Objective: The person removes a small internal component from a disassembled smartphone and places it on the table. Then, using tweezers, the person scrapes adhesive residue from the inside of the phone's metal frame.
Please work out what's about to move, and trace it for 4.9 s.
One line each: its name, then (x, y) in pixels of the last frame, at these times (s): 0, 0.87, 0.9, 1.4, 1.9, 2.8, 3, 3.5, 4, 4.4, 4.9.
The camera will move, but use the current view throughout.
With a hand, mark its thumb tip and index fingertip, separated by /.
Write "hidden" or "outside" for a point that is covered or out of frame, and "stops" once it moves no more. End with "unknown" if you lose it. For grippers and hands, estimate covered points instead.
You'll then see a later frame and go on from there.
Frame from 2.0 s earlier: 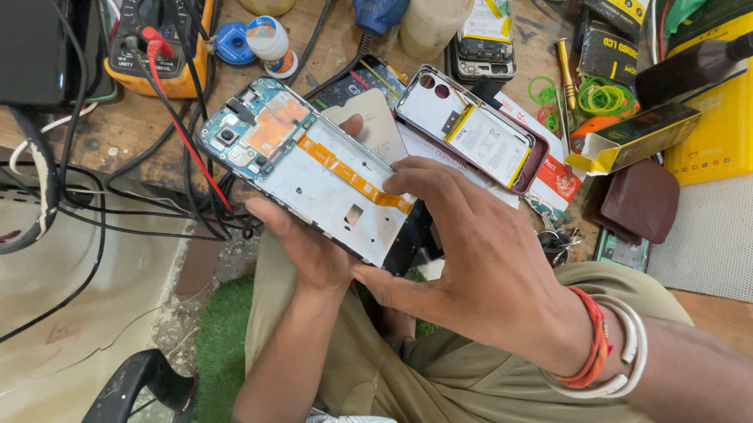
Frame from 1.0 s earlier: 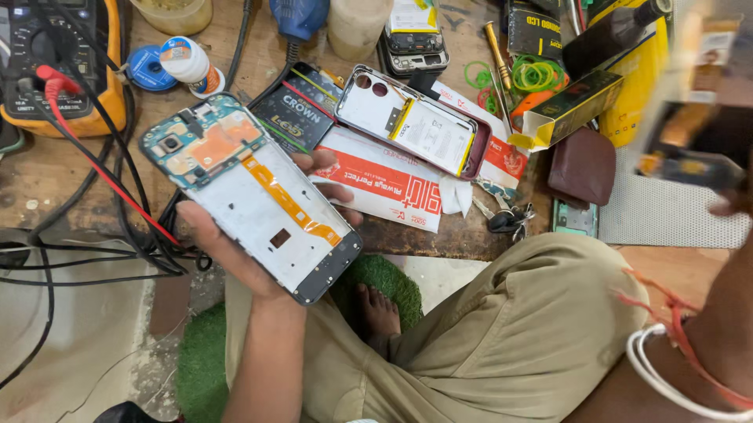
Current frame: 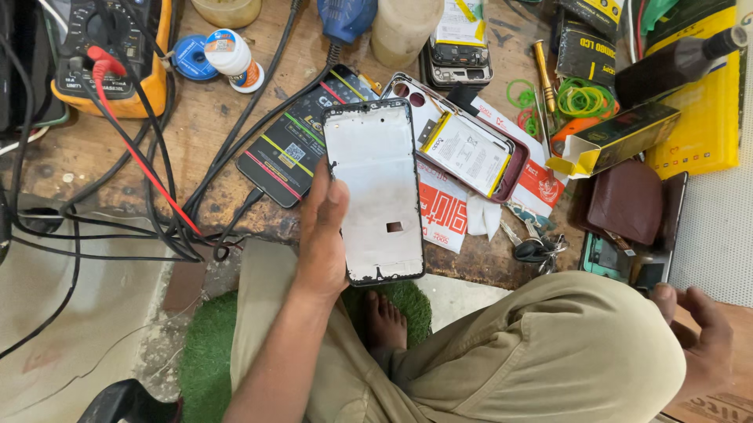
smartphone metal frame: (375, 193) (388, 205) (387, 210) (346, 272) (393, 259) (440, 296) (452, 298) (440, 288) (436, 282) (437, 286) (427, 286)
green motherboard with copper shield: hidden hidden hidden (359, 201) (414, 190) (457, 237) (473, 244) (453, 249) (438, 255) (439, 258) (433, 230)
left hand: (336, 188)/(350, 141) (364, 205)/(358, 155) (376, 207)/(361, 158) (337, 260)/(426, 229) (394, 212)/(472, 199) (387, 265)/(456, 229) (404, 279)/(445, 227) (404, 261)/(409, 247) (416, 261)/(401, 247) (420, 282)/(421, 251) (423, 261)/(431, 227)
right hand: (660, 295)/(687, 300) (558, 310)/(577, 271) (550, 304)/(569, 265) (437, 229)/(452, 179) (511, 260)/(545, 193) (494, 249)/(513, 173) (495, 256)/(509, 184) (493, 269)/(492, 227) (483, 274)/(486, 243) (489, 280)/(490, 245) (631, 219)/(550, 181)

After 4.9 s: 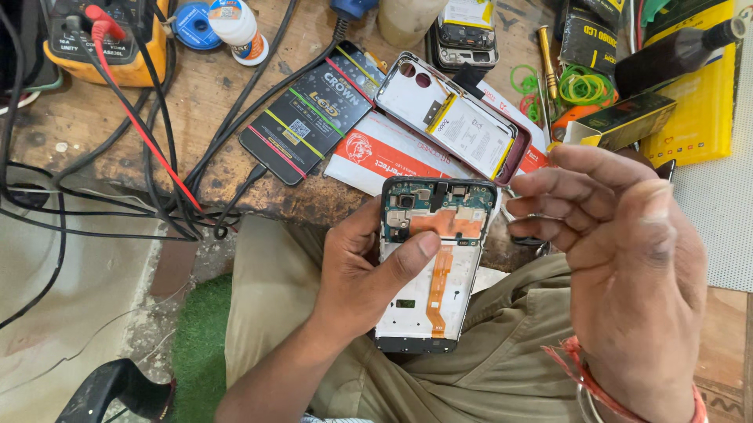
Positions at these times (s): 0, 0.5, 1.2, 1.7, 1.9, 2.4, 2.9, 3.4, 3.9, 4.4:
smartphone metal frame: (431, 268) (427, 260) (443, 275) (450, 273) (450, 275) (456, 282) (443, 277) (442, 276) (435, 270) (436, 273)
green motherboard with copper shield: (438, 211) (435, 206) (453, 231) (459, 239) (459, 241) (465, 249) (455, 240) (453, 235) (444, 223) (449, 226)
left hand: (427, 242)/(435, 208) (427, 237)/(432, 207) (447, 257)/(459, 197) (454, 266)/(467, 200) (452, 267)/(467, 202) (460, 273)/(475, 213) (450, 264)/(465, 202) (448, 261)/(461, 200) (438, 248)/(443, 185) (444, 250)/(451, 189)
right hand: (649, 197)/(560, 163) outside/(591, 177) (741, 309)/(631, 301) (696, 311)/(632, 307) (692, 311)/(631, 305) (709, 296)/(631, 292) (703, 312)/(634, 300) (693, 310)/(621, 303) (565, 316)/(534, 300) (530, 333)/(509, 290)

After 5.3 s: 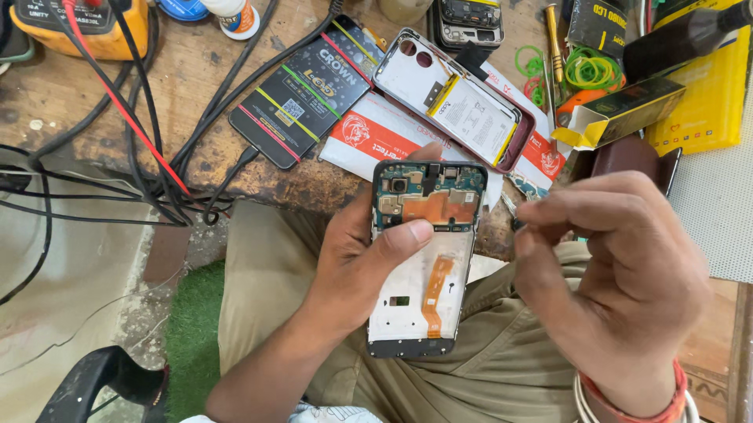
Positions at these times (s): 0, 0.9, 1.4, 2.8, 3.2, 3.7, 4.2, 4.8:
smartphone metal frame: (424, 261) (420, 277) (419, 278) (401, 251) (413, 244) (414, 245) (414, 246) (405, 248)
green motherboard with copper shield: (429, 197) (437, 224) (438, 230) (534, 178) (522, 172) (510, 176) (509, 175) (520, 155)
left hand: (425, 225)/(431, 149) (370, 195)/(457, 164) (384, 246)/(449, 158) (425, 276)/(433, 179) (466, 301)/(438, 172) (473, 308)/(437, 180) (470, 309)/(429, 178) (431, 261)/(434, 190)
right hand: (523, 238)/(546, 206) (453, 258)/(517, 179) (456, 257)/(520, 187) (524, 216)/(635, 130) (515, 215)/(647, 131) (501, 217)/(641, 163) (496, 212)/(632, 176) (529, 196)/(654, 114)

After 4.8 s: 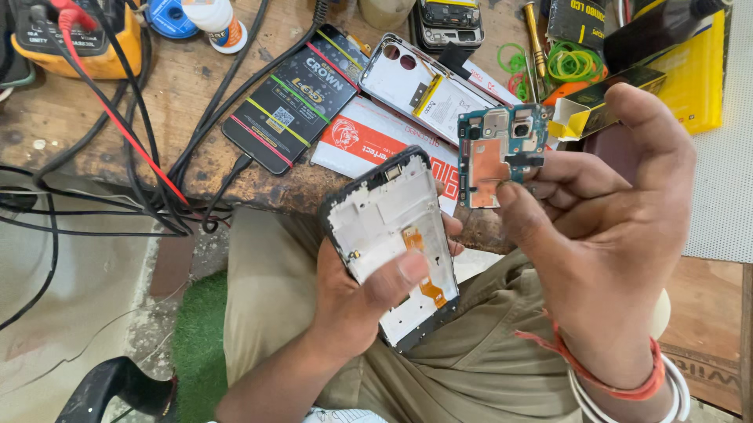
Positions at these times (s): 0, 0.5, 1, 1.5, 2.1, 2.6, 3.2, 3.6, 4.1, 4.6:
smartphone metal frame: (397, 247) (436, 273) (410, 238) (413, 231) (409, 237) (420, 226) (421, 225) (421, 225) (410, 219) (394, 223)
green motherboard with copper shield: (501, 153) (441, 197) (395, 203) (399, 220) (393, 222) (433, 250) (435, 246) (437, 249) (410, 225) (387, 219)
left hand: (421, 257)/(422, 190) (410, 247)/(445, 206) (425, 225)/(424, 205) (433, 236)/(427, 218) (433, 242)/(425, 224) (454, 258)/(442, 221) (457, 256)/(443, 219) (458, 256)/(446, 219) (440, 238)/(435, 214) (423, 232)/(418, 214)
right hand: (512, 191)/(622, 107) (489, 214)/(563, 113) (446, 241)/(456, 210) (452, 246)/(460, 223) (452, 254)/(466, 227) (480, 242)/(518, 205) (496, 218)/(514, 195) (504, 224)/(512, 205) (475, 234)/(487, 221) (457, 252)/(470, 238)

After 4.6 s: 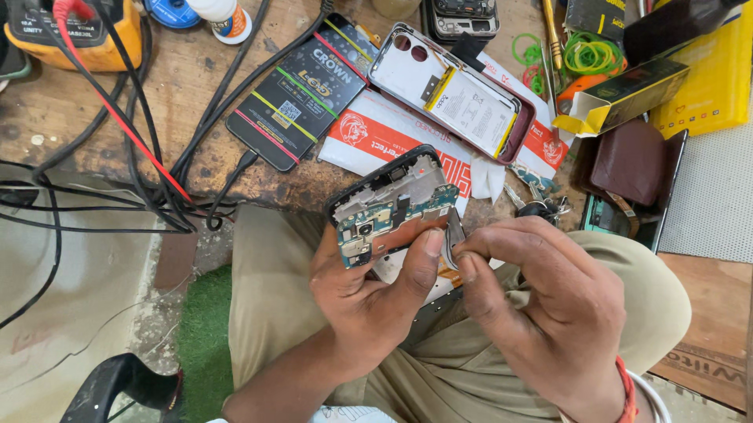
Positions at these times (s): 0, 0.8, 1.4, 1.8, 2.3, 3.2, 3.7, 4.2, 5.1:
smartphone metal frame: (402, 229) (398, 234) (413, 250) (417, 257) (415, 244) (435, 264) (432, 266) (403, 213) (395, 119)
green motherboard with copper shield: (395, 226) (372, 207) (364, 225) (391, 217) (386, 198) (436, 225) (462, 211) (503, 76) (480, 95)
left hand: (433, 240)/(428, 221) (411, 222)/(403, 201) (409, 254)/(404, 237) (424, 254)/(415, 224) (417, 232)/(417, 212) (454, 263)/(458, 240) (450, 272)/(455, 248) (375, 219)/(362, 130) (328, 168)/(302, 105)
right hand: (468, 261)/(482, 247) (426, 299)/(432, 282) (549, 250)/(532, 239) (596, 232)/(564, 232) (646, 221)/(607, 229) (496, 248)/(503, 227) (524, 232)/(525, 210) (535, 69)/(540, 61) (455, 185)/(459, 158)

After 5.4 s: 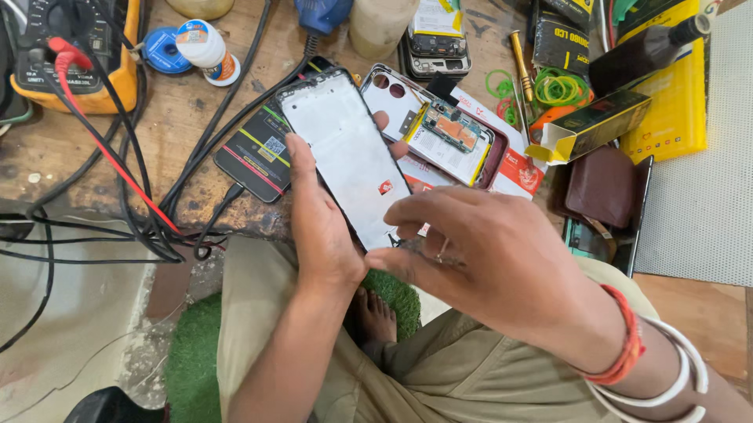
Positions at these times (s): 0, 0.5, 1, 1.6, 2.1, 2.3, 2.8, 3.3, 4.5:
smartphone metal frame: (347, 159) (368, 174) (372, 178) (368, 175) (367, 175) (372, 176) (367, 177) (361, 177) (325, 212)
metal tweezers: (521, 112) (521, 112) (521, 112) (521, 112) (521, 112) (521, 112) (521, 112) (514, 100) (534, 334)
left hand: (285, 147)/(353, 113) (305, 151)/(384, 120) (307, 150)/(392, 130) (308, 148)/(391, 127) (307, 148)/(386, 122) (312, 145)/(390, 127) (305, 148)/(385, 125) (299, 146)/(381, 127) (224, 237)/(352, 168)
right hand: (392, 258)/(406, 218) (627, 126)/(621, 133) (627, 136)/(625, 147) (628, 128)/(624, 140) (604, 84)/(607, 98) (561, 60)/(566, 65) (549, 88)/(560, 83) (515, 117)/(529, 109) (550, 341)/(579, 296)

